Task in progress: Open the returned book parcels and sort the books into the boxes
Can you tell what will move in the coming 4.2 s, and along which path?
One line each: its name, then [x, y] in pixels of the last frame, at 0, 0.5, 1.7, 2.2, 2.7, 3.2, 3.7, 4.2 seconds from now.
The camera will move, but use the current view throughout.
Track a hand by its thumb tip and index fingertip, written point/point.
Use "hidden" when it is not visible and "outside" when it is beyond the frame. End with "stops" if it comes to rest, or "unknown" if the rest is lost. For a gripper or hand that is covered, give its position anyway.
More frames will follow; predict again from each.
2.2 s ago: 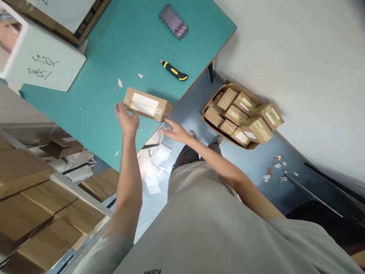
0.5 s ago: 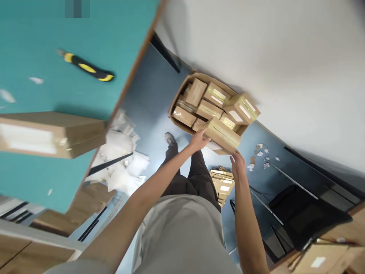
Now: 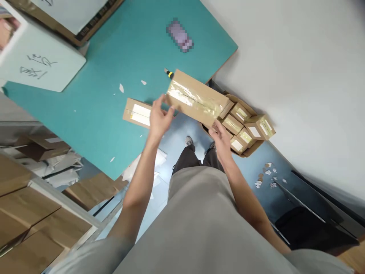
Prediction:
small cardboard parcel with white label: [139, 113] [139, 113] [139, 113] [139, 113] [139, 113] [139, 113] [136, 119] [90, 85]
plain taped cardboard parcel: [196, 98] [154, 99] hidden [150, 96] [150, 96] [150, 96] [143, 96] [102, 62]
taped cardboard parcel with white label strips: [262, 127] [262, 127] [260, 128] [207, 146] [108, 169] [127, 141] [114, 138] [78, 110]
left hand: [175, 106]/[166, 95] [172, 115]/[167, 105] [249, 133]/[250, 125] [201, 157]/[194, 151] [88, 184]/[87, 175] [113, 145]/[102, 146] [124, 145]/[121, 149] unknown
right hand: [210, 130]/[212, 118] [190, 128]/[188, 125] [264, 142]/[262, 140] [225, 154]/[222, 149] [131, 189]/[136, 166] [129, 137]/[126, 120] [157, 108]/[162, 91] [113, 79]/[126, 65]

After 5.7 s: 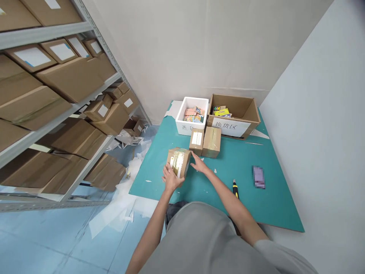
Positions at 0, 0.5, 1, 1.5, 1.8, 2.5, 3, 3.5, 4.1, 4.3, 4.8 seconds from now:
taped cardboard parcel with white label strips: [178, 163] [197, 185] [196, 183] [195, 177] [195, 177] [194, 181] stops
left hand: [183, 178]/[167, 164] [192, 200]/[197, 177] [183, 199]/[175, 188] [179, 188]/[177, 185] [177, 191]/[179, 188] [178, 180]/[176, 178] [177, 194]/[175, 192] [182, 192]/[181, 189] [178, 196]/[179, 195] [181, 200]/[180, 198] [179, 183]/[178, 182]
right hand: [191, 164]/[192, 152] [215, 197]/[213, 193] [212, 191]/[211, 189] [213, 181]/[211, 182] [213, 191]/[211, 188] [214, 181]/[214, 178] [216, 191]/[214, 188] [212, 190]/[211, 188] [214, 196]/[212, 195] [212, 198]/[211, 197] [212, 180]/[212, 183]

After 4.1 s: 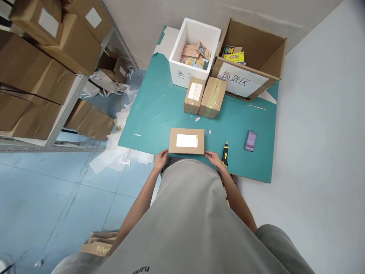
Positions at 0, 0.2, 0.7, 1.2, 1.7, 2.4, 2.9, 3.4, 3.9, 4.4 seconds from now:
taped cardboard parcel with white label strips: [187, 141] [187, 141] [188, 141] [188, 141] [188, 135] [193, 130] [196, 129] [174, 132] [170, 133] [190, 133]
left hand: [169, 151]/[170, 150] [171, 155]/[171, 153] [170, 140]/[169, 139] [172, 152]/[172, 147] [171, 136]/[171, 138] [183, 140]/[180, 134] [196, 147]/[189, 134] [160, 146]/[157, 142] [156, 149]/[156, 149] [177, 143]/[172, 141]
right hand: [204, 154]/[202, 153] [202, 156]/[201, 155] [205, 140]/[205, 144] [202, 153]/[201, 151] [202, 134]/[203, 138] [210, 128]/[208, 134] [214, 130]/[209, 136] [182, 136]/[186, 134] [174, 150]/[170, 142] [203, 147]/[203, 144]

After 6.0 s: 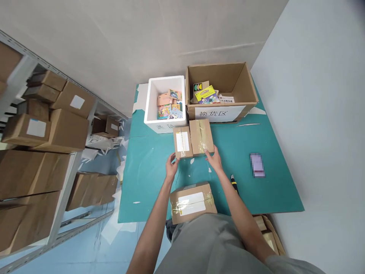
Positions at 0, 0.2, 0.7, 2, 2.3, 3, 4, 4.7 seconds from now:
small cardboard parcel with white label: [182, 142] [190, 142] [196, 138] stops
plain taped cardboard parcel: [201, 137] [209, 136] [216, 134] stops
taped cardboard parcel with white label strips: [193, 203] [193, 203] [193, 203] [180, 203] [176, 203] [177, 201] [178, 201] [171, 207]
black and yellow utility knife: [234, 183] [234, 183] [234, 183] [206, 202] [196, 205] [169, 212] [208, 207] [202, 224]
left hand: [179, 157]/[176, 153] [188, 158]/[184, 153] [189, 160]/[185, 154] [168, 214]/[158, 195] [164, 216]/[164, 199] [165, 216]/[165, 198] [165, 215]/[165, 197] [154, 214]/[157, 197]
right hand: [206, 150]/[211, 143] [214, 150]/[220, 144] [224, 164]/[235, 157] [202, 195]/[201, 191] unknown

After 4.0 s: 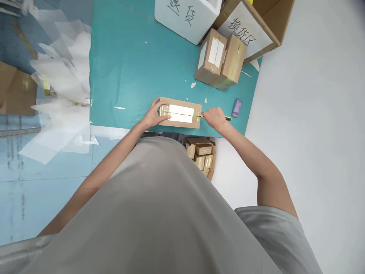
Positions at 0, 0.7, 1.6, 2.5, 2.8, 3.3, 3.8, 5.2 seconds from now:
taped cardboard parcel with white label strips: [180, 113] [173, 116] [188, 115] [189, 115] [188, 115] [188, 115] [188, 115] [184, 115]
black and yellow utility knife: [214, 117] [206, 129] [215, 119] [185, 121] [181, 121] [180, 131] [212, 129] [214, 135]
left hand: [172, 118]/[168, 106] [161, 114]/[160, 102] unknown
right hand: [200, 116]/[201, 117] [199, 129]/[197, 128] [206, 118]/[205, 118] [184, 124]/[181, 116] [181, 123]/[180, 116] [183, 138]/[181, 129] [208, 130]/[211, 121] [212, 138]/[210, 132]

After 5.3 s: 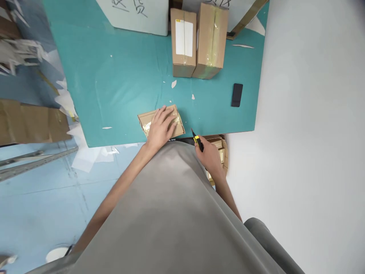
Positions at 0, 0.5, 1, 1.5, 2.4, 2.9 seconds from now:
taped cardboard parcel with white label strips: [161, 123] [158, 124] [158, 124] [158, 124] [149, 129] [154, 122]
black and yellow utility knife: [198, 142] [241, 119] [241, 98] [234, 97] [185, 126] [176, 127]
left hand: [176, 124]/[179, 117] [229, 112]/[231, 109] [244, 102]/[245, 102] [247, 103]/[249, 101] [172, 126]/[160, 106] [134, 129]/[112, 112]
right hand: [197, 144]/[197, 137] [240, 120]/[239, 120] [241, 98]/[239, 98] [234, 97]/[232, 96] [181, 120]/[180, 123] [172, 120]/[174, 124]

